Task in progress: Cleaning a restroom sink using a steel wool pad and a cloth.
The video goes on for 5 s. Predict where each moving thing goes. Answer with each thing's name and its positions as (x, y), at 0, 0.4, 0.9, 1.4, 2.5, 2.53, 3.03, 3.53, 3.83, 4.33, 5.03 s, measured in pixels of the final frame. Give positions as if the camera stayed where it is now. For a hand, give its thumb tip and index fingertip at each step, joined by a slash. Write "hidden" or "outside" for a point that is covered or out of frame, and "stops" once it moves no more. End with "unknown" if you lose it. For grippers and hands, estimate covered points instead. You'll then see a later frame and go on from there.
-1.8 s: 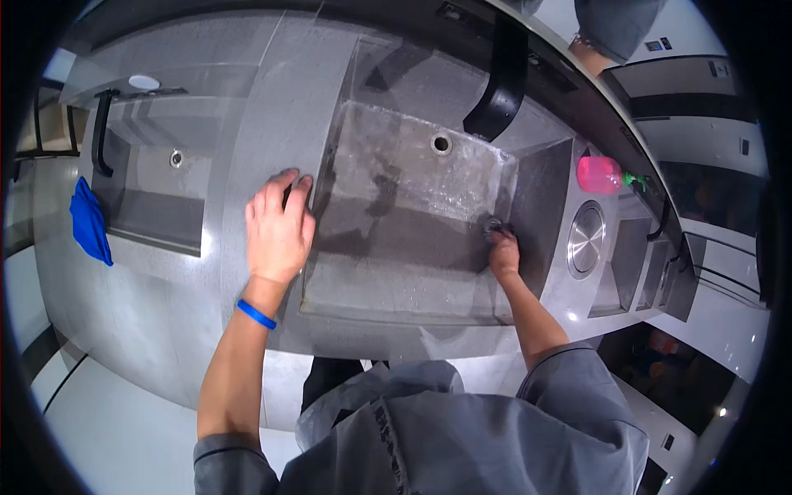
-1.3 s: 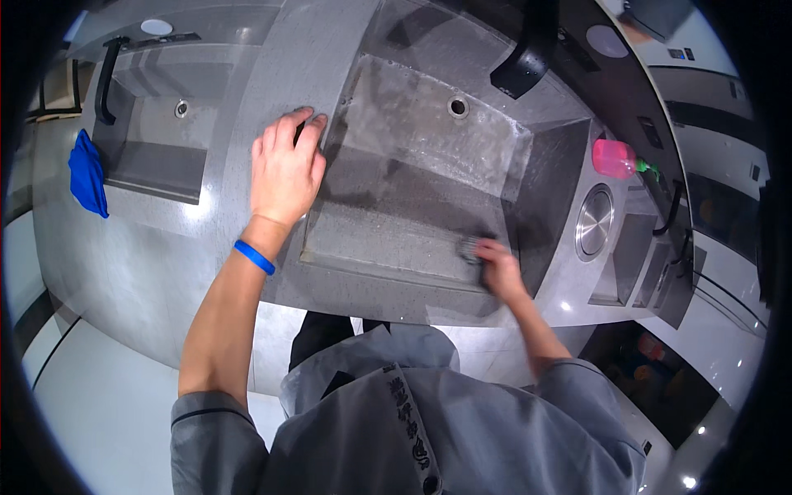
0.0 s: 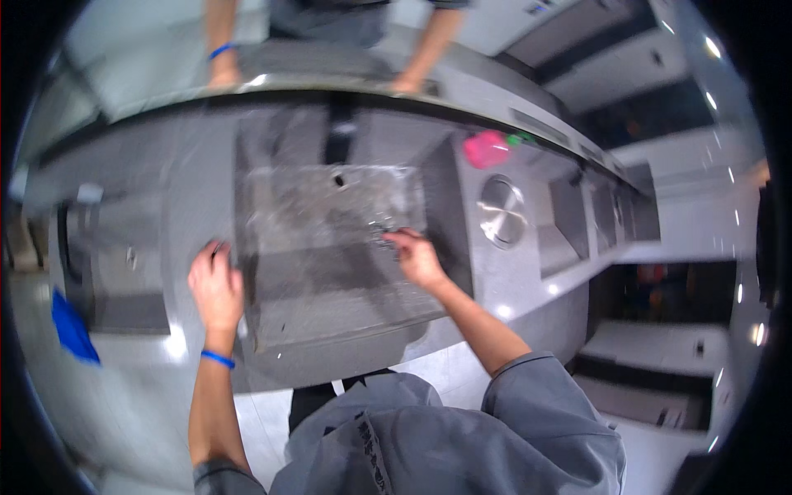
steel wool pad: (385, 235) (376, 259) (560, 260) (583, 240) (544, 214) (544, 212) (533, 204) (522, 195) (546, 211) (496, 227) (526, 247)
left hand: (229, 273)/(225, 248) (224, 264)/(220, 238) (394, 347)/(398, 323) (527, 305)/(533, 290) (539, 174)/(546, 174) (539, 174)/(547, 175) (551, 186)/(551, 181) (546, 206)/(545, 202) (533, 238)/(534, 231) stops
right hand: (402, 248)/(389, 240) (382, 265)/(381, 246) (568, 267)/(568, 248) (590, 245)/(588, 236) (547, 214)/(543, 207) (546, 212)/(542, 206) (529, 185)/(523, 182) (528, 200)/(524, 195) (544, 222)/(540, 215) (508, 236)/(501, 230) (533, 253)/(529, 244)

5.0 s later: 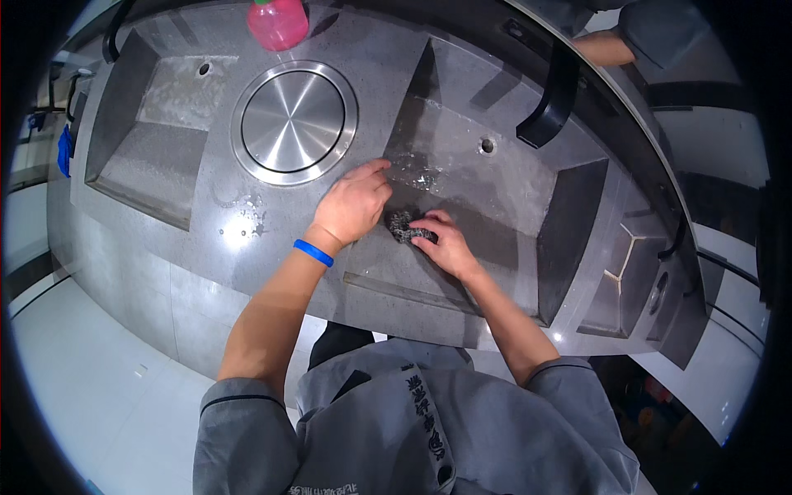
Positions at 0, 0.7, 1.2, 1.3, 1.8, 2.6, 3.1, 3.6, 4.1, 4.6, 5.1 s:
steel wool pad: (405, 225) (396, 174) (463, 126) (421, 126) (435, 72) (525, 132) (565, 167) (531, 219) (529, 270) (545, 254) (469, 129)
left hand: (381, 200)/(382, 197) (379, 203)/(388, 195) (383, 206)/(385, 200) (384, 206)/(385, 201) (379, 208)/(381, 203) (368, 206)/(375, 201) (365, 204)/(373, 197) (367, 201)/(376, 195) (365, 200)/(374, 194) (366, 199)/(374, 194) (379, 201)/(383, 197)
right hand: (417, 242)/(413, 224) (414, 184)/(408, 176) (469, 134)/(469, 131) (423, 126)/(423, 122) (451, 77)/(448, 72) (518, 121)/(527, 110) (559, 177)/(562, 171) (526, 232)/(528, 227) (537, 280)/(538, 269) (554, 266)/(553, 254) (491, 153)/(478, 135)

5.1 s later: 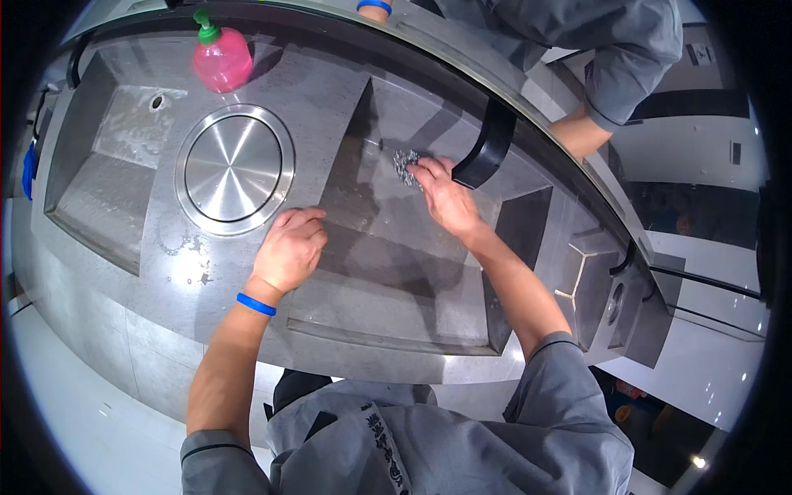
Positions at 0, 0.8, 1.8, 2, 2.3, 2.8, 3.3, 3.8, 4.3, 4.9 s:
steel wool pad: (407, 167) (404, 181) (346, 231) (321, 248) (468, 292) (318, 205) (331, 169) (307, 248) (383, 175) (329, 204)
left hand: (318, 246)/(321, 242) (323, 245)/(324, 242) (320, 247)/(321, 242) (316, 244)/(319, 238) (313, 243)/(318, 237) (312, 240)/(320, 225) (312, 242)/(322, 226) (306, 242)/(324, 212) (305, 242)/(319, 215) (313, 242)/(323, 221)
right hand: (429, 190)/(416, 173) (412, 184)/(411, 175) (365, 248)/(360, 236) (332, 268)/(324, 254) (468, 308)/(460, 297) (322, 211)/(319, 203) (331, 174)/(334, 161) (317, 241)/(314, 227) (384, 192)/(383, 178) (338, 199)/(334, 190)

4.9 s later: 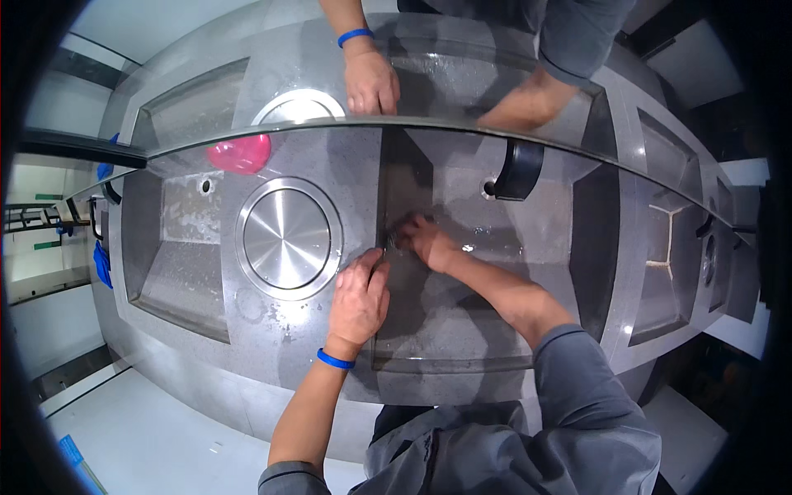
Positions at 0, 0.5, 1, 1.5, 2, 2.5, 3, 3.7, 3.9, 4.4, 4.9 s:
steel wool pad: (398, 235) (401, 184) (397, 217) (393, 233) (535, 211) (528, 259) (635, 264) (650, 270) (654, 269) (643, 248) (636, 227)
left hand: (381, 287)/(385, 266) (382, 290)/(384, 272) (385, 288)/(387, 275) (376, 292)/(379, 279) (360, 288)/(366, 277) (364, 275)/(369, 268) (430, 289)/(443, 269) (667, 216)/(669, 221) (668, 203)/(675, 205) (653, 207)/(658, 217) (649, 262)/(654, 253)
right hand: (405, 228)/(400, 220) (411, 189)/(400, 180) (413, 229)/(400, 220) (407, 247)/(391, 235) (547, 228)/(541, 205) (529, 267)/(536, 244) (646, 277)/(646, 249) (655, 272)/(654, 260) (657, 272)/(657, 260) (644, 250)/(645, 240) (640, 221)/(638, 212)

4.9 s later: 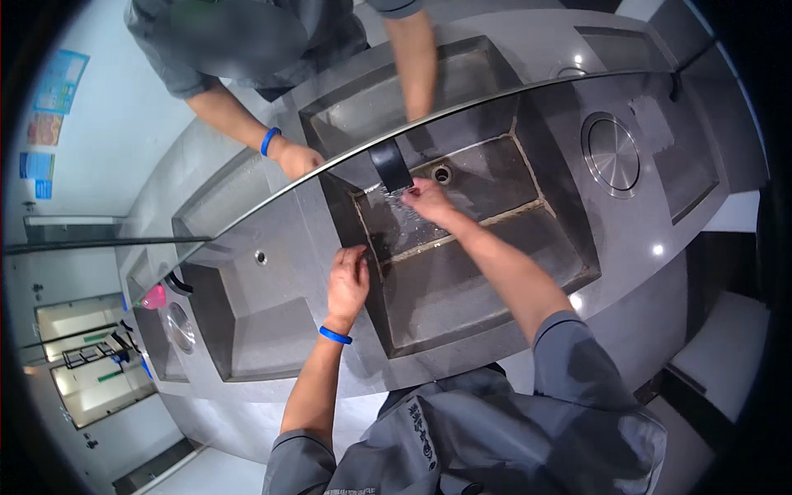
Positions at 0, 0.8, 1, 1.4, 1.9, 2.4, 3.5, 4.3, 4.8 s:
steel wool pad: (403, 208) (440, 205) (408, 250) (386, 252) (378, 214) (420, 233) (405, 180) (396, 188) (393, 196)
left hand: (361, 262)/(366, 249) (368, 278)/(369, 266) (372, 277)/(372, 266) (372, 277)/(373, 265) (369, 284)/(370, 272) (364, 281)/(368, 274) (381, 268)/(382, 262) stops
right hand: (405, 198)/(399, 191) (449, 219)/(440, 208) (428, 244)/(419, 240) (393, 266)/(388, 264) (379, 236)/(367, 223) (437, 243)/(427, 240) (415, 194)/(410, 180) (394, 179)/(395, 171) (400, 189)/(392, 187)

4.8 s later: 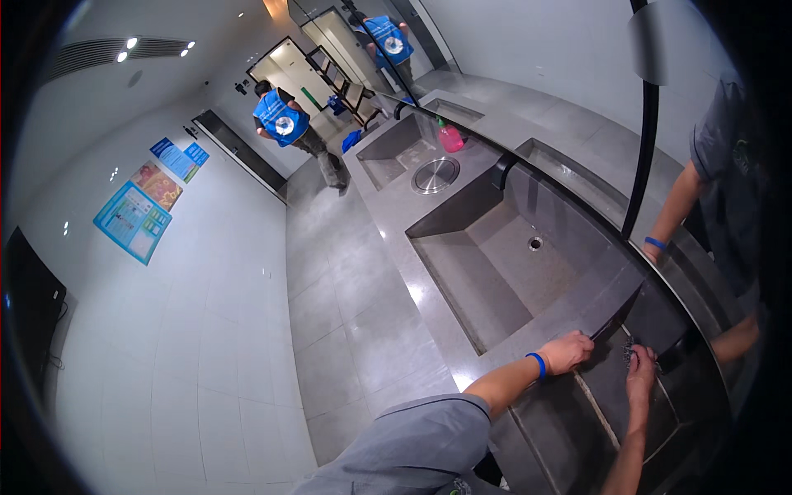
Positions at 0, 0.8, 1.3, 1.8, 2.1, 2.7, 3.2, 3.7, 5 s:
steel wool pad: (630, 353) (652, 360) (648, 417) (651, 402) (668, 424) (610, 365) (601, 358) (607, 344) (596, 443)
right hand: (636, 357)/(637, 349) (652, 370)/(655, 360) (643, 423)/(650, 411) (647, 411)/(654, 405) (657, 424)/(669, 415) (607, 372)/(609, 362) (610, 357)/(611, 350) (605, 352)/(603, 347) (597, 457)/(601, 445)

